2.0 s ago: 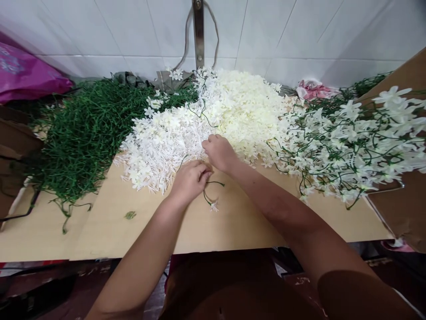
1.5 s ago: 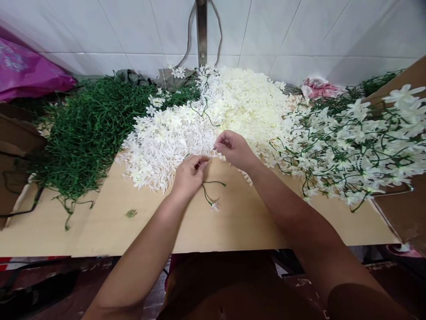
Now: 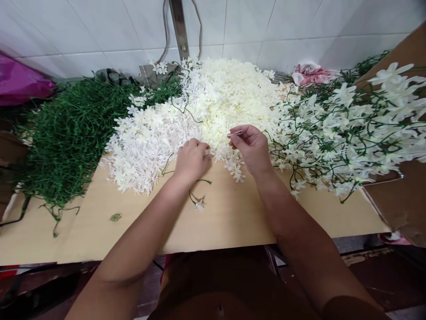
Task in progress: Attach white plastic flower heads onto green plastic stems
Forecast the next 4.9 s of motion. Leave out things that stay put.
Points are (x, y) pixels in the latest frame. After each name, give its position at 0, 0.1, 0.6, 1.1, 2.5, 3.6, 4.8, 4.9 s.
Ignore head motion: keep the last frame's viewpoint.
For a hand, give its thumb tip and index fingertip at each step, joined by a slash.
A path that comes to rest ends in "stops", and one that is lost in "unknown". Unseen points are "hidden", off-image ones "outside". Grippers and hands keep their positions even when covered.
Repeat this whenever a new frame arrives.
small white plastic stamen: (236, 133) (230, 139) (216, 150) (211, 157) (208, 156) (209, 155) (207, 158) (207, 158)
left hand: (206, 154)/(207, 150) (208, 154)/(210, 152) (199, 150)/(198, 153) (202, 156)/(202, 154) (198, 156)/(195, 160) (200, 155)/(197, 163) stops
right hand: (228, 135)/(232, 133) (223, 140)/(226, 139) (210, 151)/(213, 151) (204, 159)/(206, 159) (201, 158)/(207, 157) (203, 157)/(209, 155) (200, 161)/(205, 160) (200, 161)/(205, 160)

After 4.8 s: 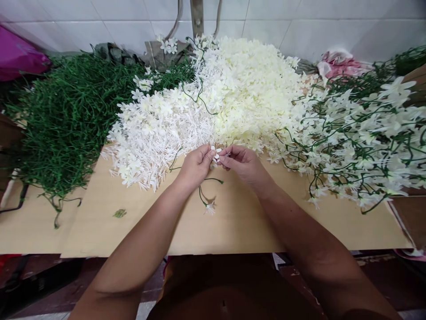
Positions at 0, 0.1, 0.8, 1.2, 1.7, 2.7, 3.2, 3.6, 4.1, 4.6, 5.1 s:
left hand: (215, 151)/(208, 162) (215, 151)/(208, 162) (215, 151)/(208, 162) (221, 152)/(215, 157) (215, 147)/(210, 159) (215, 151)/(213, 164) (216, 150)/(212, 164) (216, 151)/(212, 165) (216, 151)/(213, 164) (219, 152)/(218, 154) (222, 152)/(218, 154)

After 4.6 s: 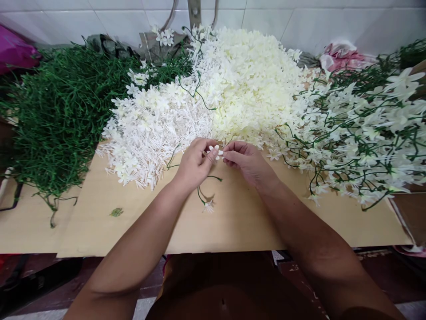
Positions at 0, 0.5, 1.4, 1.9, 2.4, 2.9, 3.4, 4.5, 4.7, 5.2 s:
small white plastic stamen: (222, 153) (223, 155) (229, 147) (227, 151) (227, 153) (223, 150) hidden hidden (224, 153) hidden
left hand: (217, 149)/(216, 151) (220, 149)/(217, 151) (208, 148)/(207, 151) (210, 151)/(210, 153) (214, 153)/(213, 155) (217, 149)/(215, 145) (220, 152)/(215, 148) (224, 155)/(217, 160) (224, 154)/(216, 154) (223, 153)/(213, 157)
right hand: (222, 156)/(225, 155) (221, 156)/(224, 157) (222, 150)/(226, 146) (223, 150)/(221, 153) (224, 150)/(223, 156) (221, 151)/(222, 153) (221, 153)/(220, 156) (219, 154)/(220, 160) (218, 155)/(221, 151) (216, 153)/(222, 155)

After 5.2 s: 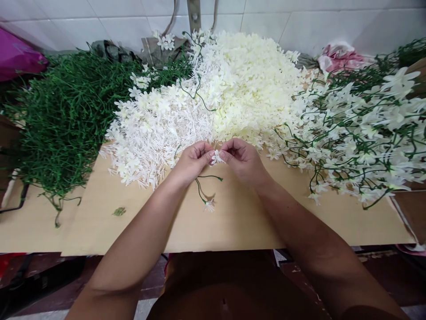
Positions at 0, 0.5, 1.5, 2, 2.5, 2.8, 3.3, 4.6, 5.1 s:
white plastic flower head: (216, 157) (215, 159) (216, 149) (214, 157) (226, 154) (224, 156) (222, 157) (217, 158) (218, 156)
left hand: (223, 153)/(213, 157) (224, 156)/(213, 159) (220, 144)/(210, 151) (218, 153)/(211, 156) (212, 172)/(215, 176) (215, 159)/(212, 159) (217, 159)/(215, 158) (212, 156)/(211, 158) (220, 152)/(211, 166)
right hand: (216, 153)/(222, 155) (212, 159)/(219, 157) (215, 155)/(221, 160) (211, 158)/(220, 156) (224, 155)/(229, 153) (224, 156)/(228, 156) (222, 157)/(226, 159) (214, 159)/(221, 157) (215, 158)/(223, 156)

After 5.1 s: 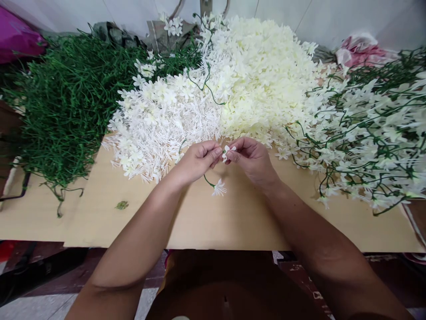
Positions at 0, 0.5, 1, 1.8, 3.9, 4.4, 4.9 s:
small white plastic stamen: hidden hidden hidden hidden (197, 170) (201, 176) (209, 156)
left hand: (229, 149)/(218, 163) (232, 150)/(220, 163) (232, 152)/(222, 164) (231, 153)/(216, 163) (176, 115)/(185, 123) (179, 138)/(182, 136) (178, 133)/(178, 130)

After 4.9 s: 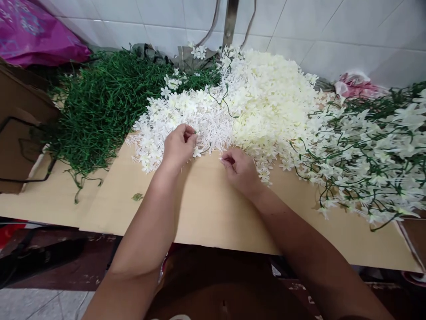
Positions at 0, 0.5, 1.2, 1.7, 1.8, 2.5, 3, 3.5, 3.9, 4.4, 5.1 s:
white plastic flower head: hidden (201, 135) (200, 147) (220, 156) (221, 156) (221, 156) (221, 157) (221, 158) (225, 154) (222, 158) (216, 166)
small white plastic stamen: (222, 160) (223, 156) (227, 153) (227, 159) (228, 159) (227, 158) (227, 158) (227, 157) (232, 154) (233, 157) (224, 163)
thin green plastic stem: (196, 141) (196, 141) (196, 141) (196, 141) (196, 141) (196, 141) (196, 141) (196, 141) (196, 141) (196, 141) (199, 155)
left hand: (195, 138)/(196, 135) (202, 141)/(200, 131) (205, 148)/(206, 146) (226, 152)/(223, 152) (227, 154)/(225, 152) (227, 159)/(219, 155) (227, 156)/(219, 156) (234, 155)/(222, 156) (229, 155)/(221, 154) (223, 157)/(220, 159) (193, 138)/(190, 140)
right hand: (224, 160)/(223, 162) (227, 157)/(220, 159) (228, 156)/(226, 154) (224, 159)/(225, 160) (226, 158)/(226, 159) (223, 159)/(225, 161) (223, 158)/(225, 158) (224, 157)/(225, 159) (224, 155)/(227, 155) (220, 158)/(228, 158) (213, 167)/(221, 167)

